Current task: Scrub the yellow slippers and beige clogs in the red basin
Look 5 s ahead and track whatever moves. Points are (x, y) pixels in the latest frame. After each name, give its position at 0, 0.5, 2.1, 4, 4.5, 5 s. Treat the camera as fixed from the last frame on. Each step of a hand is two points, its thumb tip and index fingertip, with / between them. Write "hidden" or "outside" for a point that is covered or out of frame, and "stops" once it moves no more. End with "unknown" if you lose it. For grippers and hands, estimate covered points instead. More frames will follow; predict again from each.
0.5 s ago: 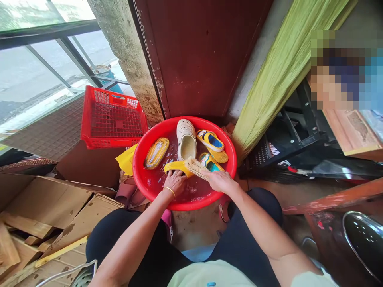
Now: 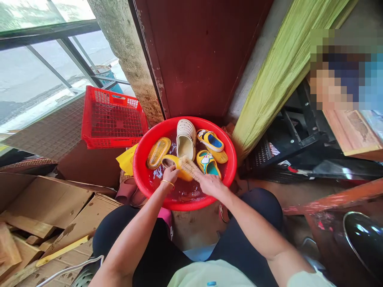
long scrub brush with blue handle: (191, 169) (191, 171) (180, 169) (204, 156) hidden hidden
yellow slipper with green cartoon charm: (178, 169) (177, 171) (171, 166) (178, 160) (192, 155) (192, 158)
right hand: (204, 183)/(195, 170) (203, 185)/(192, 173) (189, 183)/(182, 170) (195, 161)/(203, 152) unknown

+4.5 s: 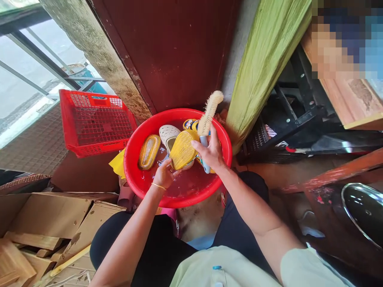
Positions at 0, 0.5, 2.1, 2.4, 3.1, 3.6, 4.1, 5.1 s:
long scrub brush with blue handle: hidden hidden (186, 163) (179, 170) (180, 173) (180, 168) (193, 153) (186, 177)
yellow slipper with green cartoon charm: (184, 149) (183, 153) (160, 151) (155, 151) (159, 149) (161, 146) (154, 157) (169, 158)
left hand: (172, 159)/(174, 158) (193, 169)/(174, 146) (147, 143)/(159, 144) (137, 144)/(156, 142) (154, 143)/(158, 144) (159, 143)/(161, 142) (135, 150)/(161, 148) (158, 150)/(166, 150)

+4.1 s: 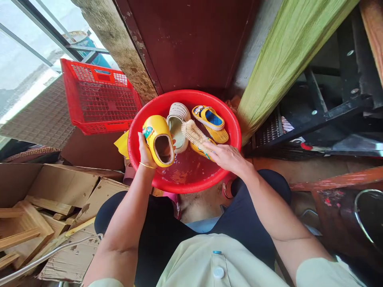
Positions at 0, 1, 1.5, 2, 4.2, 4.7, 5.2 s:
long scrub brush with blue handle: (199, 140) (190, 165) (195, 154) (200, 155) (213, 122) (213, 122) (196, 120)
yellow slipper with green cartoon charm: (159, 140) (177, 144) (181, 146) (171, 142) (177, 153) (178, 150) (181, 150)
left hand: (138, 131)/(166, 132) (163, 134)/(171, 134) (166, 136)/(177, 137) (156, 132)/(168, 136) unknown
right hand: (210, 154)/(203, 143) (199, 175)/(188, 168) (205, 163)/(194, 155) (219, 166)/(207, 157) (200, 138)/(214, 119) (200, 138)/(207, 119) (201, 143)/(199, 126)

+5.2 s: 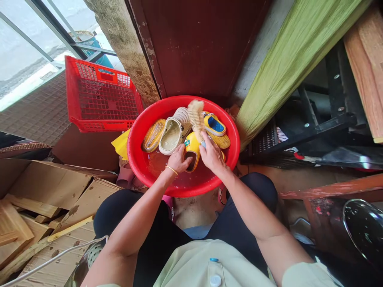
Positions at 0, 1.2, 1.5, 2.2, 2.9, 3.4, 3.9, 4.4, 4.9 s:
long scrub brush with blue handle: (198, 124) (199, 135) (201, 134) (194, 152) (188, 154) (186, 152) (187, 156) (191, 157) (185, 160)
yellow slipper with green cartoon charm: (191, 151) (189, 177) stops
yellow strapped sandal with blue insole: (154, 136) (156, 134) (151, 122) (179, 146) (182, 144) (181, 143) (175, 148) (183, 143) (177, 144)
left hand: (192, 157)/(190, 148) (155, 140)/(153, 138) (146, 132)/(145, 128) (180, 153)/(176, 150) (179, 158)/(177, 150) (177, 156)/(174, 147) (167, 145)/(170, 146) (179, 152)/(177, 149) (169, 146)/(170, 146)
right hand: (202, 147)/(201, 131) (206, 154)/(202, 139) (206, 151)/(204, 136) (200, 163)/(193, 151) (200, 170)/(189, 157) (198, 168)/(188, 154) (195, 177)/(188, 161) (187, 155)/(185, 149) (197, 173)/(187, 162)

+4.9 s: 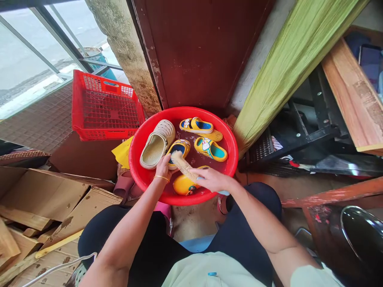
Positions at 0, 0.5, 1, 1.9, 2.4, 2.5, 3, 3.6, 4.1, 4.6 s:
long scrub brush with blue handle: (186, 168) (201, 140) (175, 157) (203, 155) (207, 136) (216, 130) (214, 130) (207, 140) (184, 152) (184, 152)
yellow strapped sandal with blue insole: (178, 152) (183, 153) (180, 148) (177, 148) (181, 149) (186, 147) (183, 145) (188, 145) (195, 145) (195, 145)
yellow clog with teal insole: (211, 149) (211, 149) (211, 149) (211, 149) (211, 149) (211, 149) (211, 149) (188, 141) (180, 164) (183, 167)
left hand: (171, 154)/(171, 154) (175, 160)/(176, 152) (174, 157)/(175, 154) (173, 163)/(169, 152) (176, 161)/(167, 150) (182, 162)/(178, 149) (183, 166)/(183, 157) (198, 157)/(193, 142) (186, 159)/(184, 152) (189, 169)/(188, 155)
right hand: (198, 181)/(188, 170) (205, 157)/(201, 145) (190, 173)/(181, 161) (209, 168)/(203, 156) (209, 153)/(208, 138) (210, 149)/(216, 132) (208, 146)/(216, 132) (200, 144)/(207, 135) (195, 170)/(189, 155) (194, 169)/(187, 157)

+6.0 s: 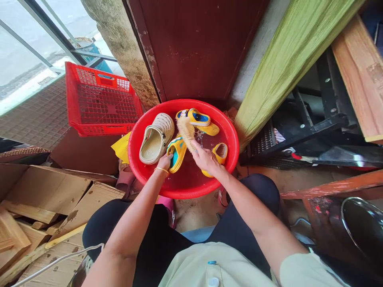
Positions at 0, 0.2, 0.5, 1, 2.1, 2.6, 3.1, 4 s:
long scrub brush with blue handle: (189, 136) (183, 140) (185, 139) (195, 129) (184, 156) (184, 156) (199, 146) (217, 137)
yellow clog with teal insole: (176, 153) (176, 154) (177, 156) (186, 149) (173, 143) hidden hidden (183, 149)
right hand: (193, 155)/(191, 142) (192, 157)/(187, 145) (196, 156)/(192, 143) (202, 148)/(199, 134) (186, 165)/(180, 155) (194, 170)/(184, 157) (210, 162)/(202, 149) (225, 149)/(219, 140)

